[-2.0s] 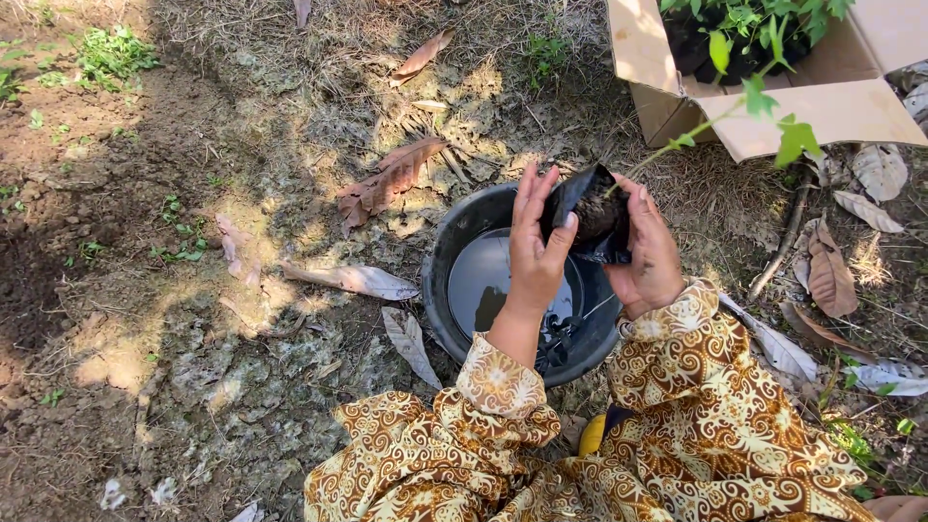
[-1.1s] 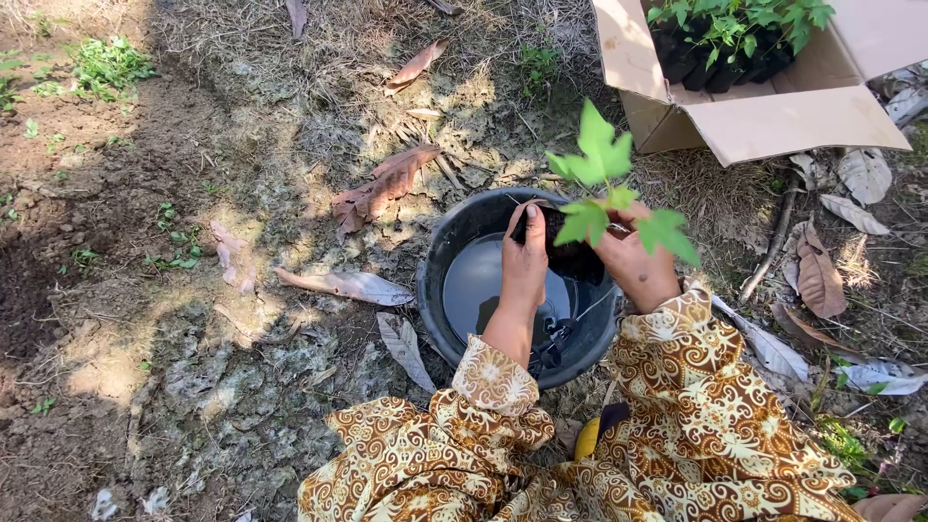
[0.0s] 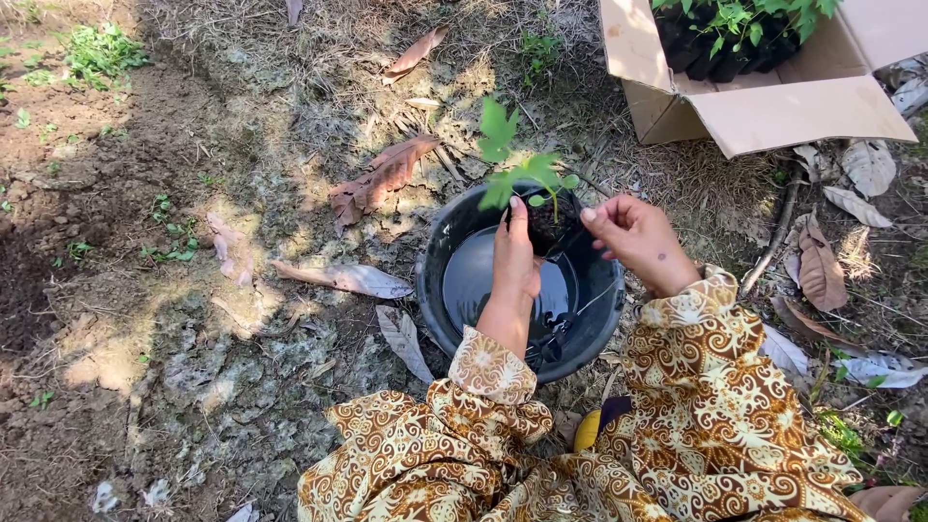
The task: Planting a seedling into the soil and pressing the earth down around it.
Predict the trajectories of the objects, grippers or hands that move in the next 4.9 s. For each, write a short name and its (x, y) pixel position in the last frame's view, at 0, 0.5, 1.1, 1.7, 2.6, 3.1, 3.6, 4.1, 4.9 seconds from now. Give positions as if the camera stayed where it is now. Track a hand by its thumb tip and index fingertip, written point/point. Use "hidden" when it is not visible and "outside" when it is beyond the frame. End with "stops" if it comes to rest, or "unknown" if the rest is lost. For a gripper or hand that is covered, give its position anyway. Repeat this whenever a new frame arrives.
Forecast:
green seedling with soil root ball: (551, 212) (540, 223) (543, 227) (570, 203) (596, 184) (590, 189) (597, 188) (611, 184) (569, 128)
black plastic seedling bag: (560, 232) (568, 232) (573, 231) (541, 200) (541, 192) (541, 190) (538, 192) (525, 189) (364, 207)
left hand: (516, 201)/(530, 192) (505, 202)/(529, 199) (510, 203)/(542, 202) (515, 203)/(517, 189) (525, 181)/(525, 187) (524, 188)/(529, 195) (521, 180)/(522, 190) (514, 179)/(509, 188) (323, 211)/(331, 209)
right hand: (589, 215)/(593, 226) (594, 223)/(594, 230) (592, 211)/(590, 214) (545, 221)/(560, 177) (560, 200)/(590, 156) (557, 203)/(586, 157) (599, 180)/(594, 162) (618, 174)/(605, 160) (573, 115)/(566, 99)

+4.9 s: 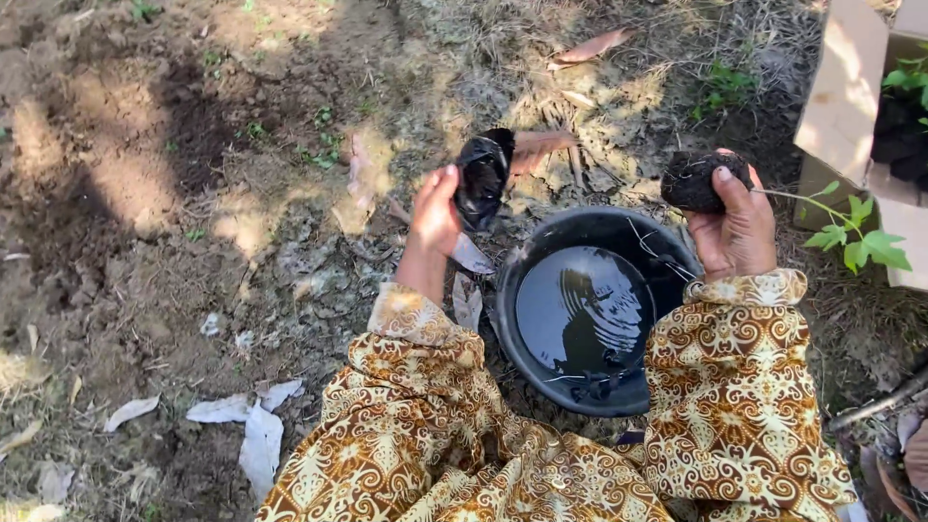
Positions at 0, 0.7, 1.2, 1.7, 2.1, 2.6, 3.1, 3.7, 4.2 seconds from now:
green seedling with soil root ball: (713, 183) (589, 156) (526, 200) (487, 175) (320, 132) outside outside outside outside
black plastic seedling bag: (483, 177) (402, 313) (402, 313) (402, 313) (402, 313) (402, 313) hidden hidden hidden
left hand: (448, 169)/(455, 169) (481, 185)/(506, 179) (511, 191)/(534, 181) (467, 163)/(489, 152) (278, 110)/(317, 82) outside outside outside outside
right hand: (724, 172)/(725, 152) (572, 164)/(580, 130) (511, 232)/(514, 181) (568, 136)/(565, 117) (514, 60)/(495, 66) outside unknown

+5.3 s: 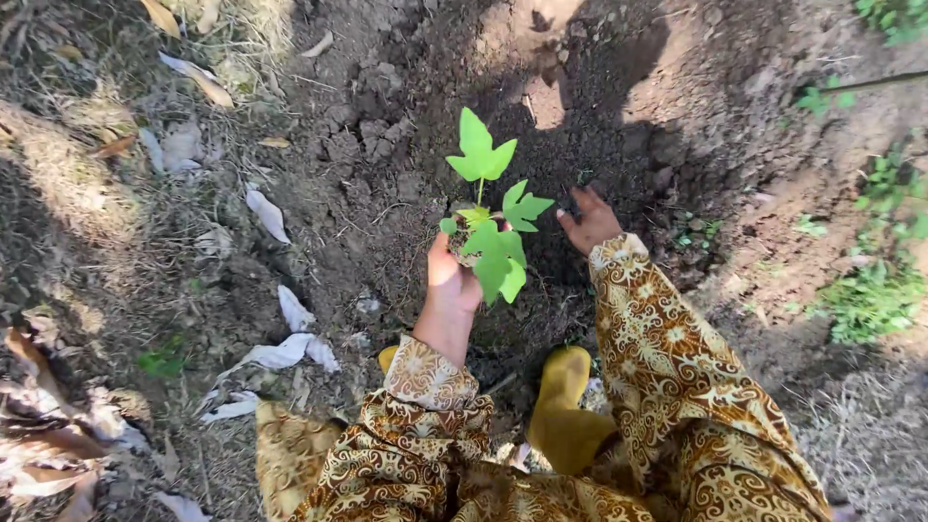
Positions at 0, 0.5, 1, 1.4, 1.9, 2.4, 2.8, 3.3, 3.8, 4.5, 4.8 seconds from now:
green seedling with soil root ball: (476, 238) (465, 238) (480, 228) (471, 231) (451, 241) (463, 249) (465, 231) (473, 241) (443, 234) (462, 239) (449, 247)
left hand: (448, 218)/(476, 211) (445, 215)/(466, 201) (464, 219)/(482, 200) (450, 219)/(475, 206) (429, 230)/(461, 213) (440, 229)/(467, 213) (439, 219)/(469, 203) (447, 227)/(472, 209) (421, 225)/(448, 209) (437, 226)/(467, 212) (430, 230)/(457, 212)
right hand: (560, 212)/(578, 187) (545, 175)/(557, 140) (549, 197)/(558, 187) (553, 206)/(560, 190) (526, 187)/(542, 157) (546, 197)/(556, 182) (558, 180)/(567, 174) (606, 218)/(610, 212) (542, 180)/(554, 158) (567, 233)/(573, 227) (569, 201)/(569, 192)

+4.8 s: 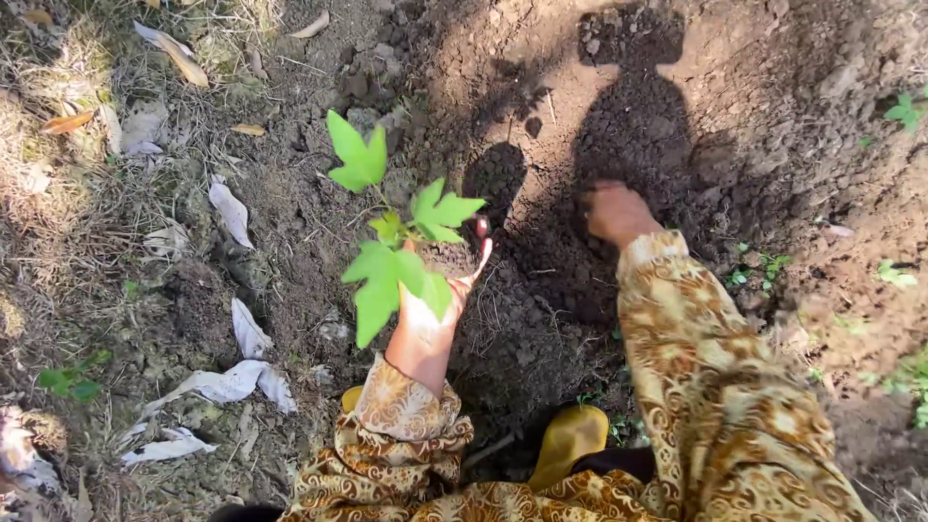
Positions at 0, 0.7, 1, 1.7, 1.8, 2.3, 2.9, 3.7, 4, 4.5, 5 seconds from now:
green seedling with soil root ball: (432, 249) (452, 232) (453, 249) (423, 264) (435, 265) (441, 261) (427, 257) (441, 248) (426, 260) (418, 272) (426, 249)
left hand: (407, 224)/(446, 204) (420, 234)/(447, 208) (422, 225)/(456, 204) (404, 238)/(433, 226) (403, 243)/(420, 231) (417, 236)/(440, 217) (396, 238)/(431, 214) (396, 231)/(442, 203) (384, 238)/(432, 214) (387, 237)/(418, 214) (378, 228)/(432, 205)
right hand: (591, 219)/(591, 209) (621, 231)/(628, 235) (626, 212)/(633, 195) (535, 153)/(568, 143) (521, 152)/(547, 125) (596, 188)/(581, 171) (649, 168)/(660, 192) (599, 213)/(620, 221) (668, 238)/(663, 230) (587, 193)/(595, 164) (602, 223)/(610, 224)

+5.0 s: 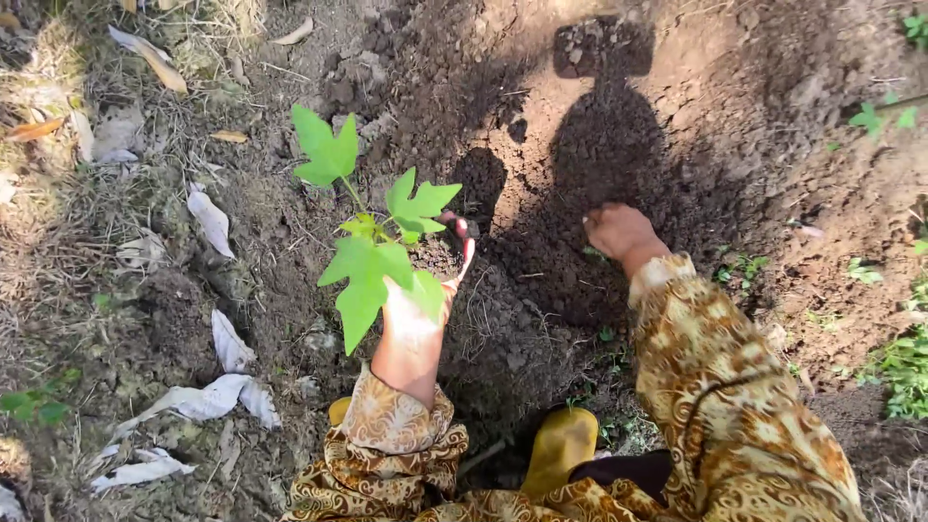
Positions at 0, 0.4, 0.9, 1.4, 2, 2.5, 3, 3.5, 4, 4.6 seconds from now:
green seedling with soil root ball: (420, 249) (420, 250) (405, 248) (437, 246) (423, 258) (429, 255) (426, 281) (410, 266) (407, 272) (399, 259)
left hand: (371, 228)/(426, 205) (385, 229)/(423, 208) (368, 234)/(406, 214) (406, 231)/(442, 213) (398, 231)/(432, 210) (396, 234)/(438, 216) (391, 237)/(429, 211) (385, 246)/(418, 226) (374, 244)/(411, 225) (365, 242)/(408, 222)
right hand: (589, 224)/(596, 224) (652, 217)/(648, 211) (548, 222)/(552, 207) (615, 280)/(596, 263) (630, 290)/(620, 283) (598, 290)/(593, 240) (611, 223)/(611, 214) (733, 133)/(739, 128) (604, 199)/(595, 194) (580, 262)/(587, 230)

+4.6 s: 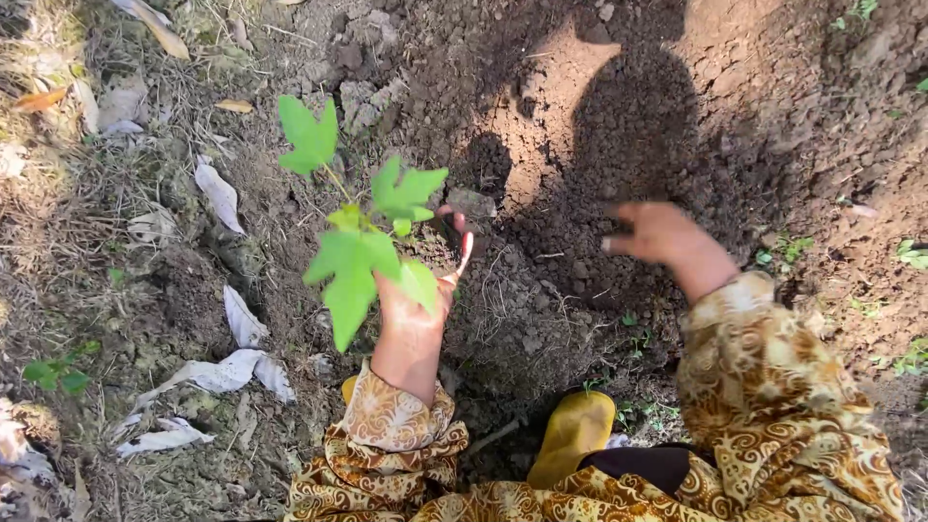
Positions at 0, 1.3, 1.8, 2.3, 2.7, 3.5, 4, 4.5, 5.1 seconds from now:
green seedling with soil root ball: (412, 244) (404, 289) (470, 232) (610, 162) (636, 130) (621, 152) (656, 147) stops
left hand: (375, 226)/(420, 204) (364, 264)/(401, 235) (444, 211)/(478, 193) (573, 146)/(590, 145) (584, 108)/(615, 111) (591, 160)/(608, 119) (594, 202)/(575, 130) (598, 289)/(551, 218) (538, 249)/(498, 186)
right hand: (604, 244)/(612, 209) (657, 139)/(648, 119) (622, 155)/(618, 134) (582, 205)/(614, 139) (612, 142)/(640, 106) (593, 165)/(606, 111) (666, 219)/(709, 155) (640, 268)/(693, 201) (645, 252)/(707, 172)

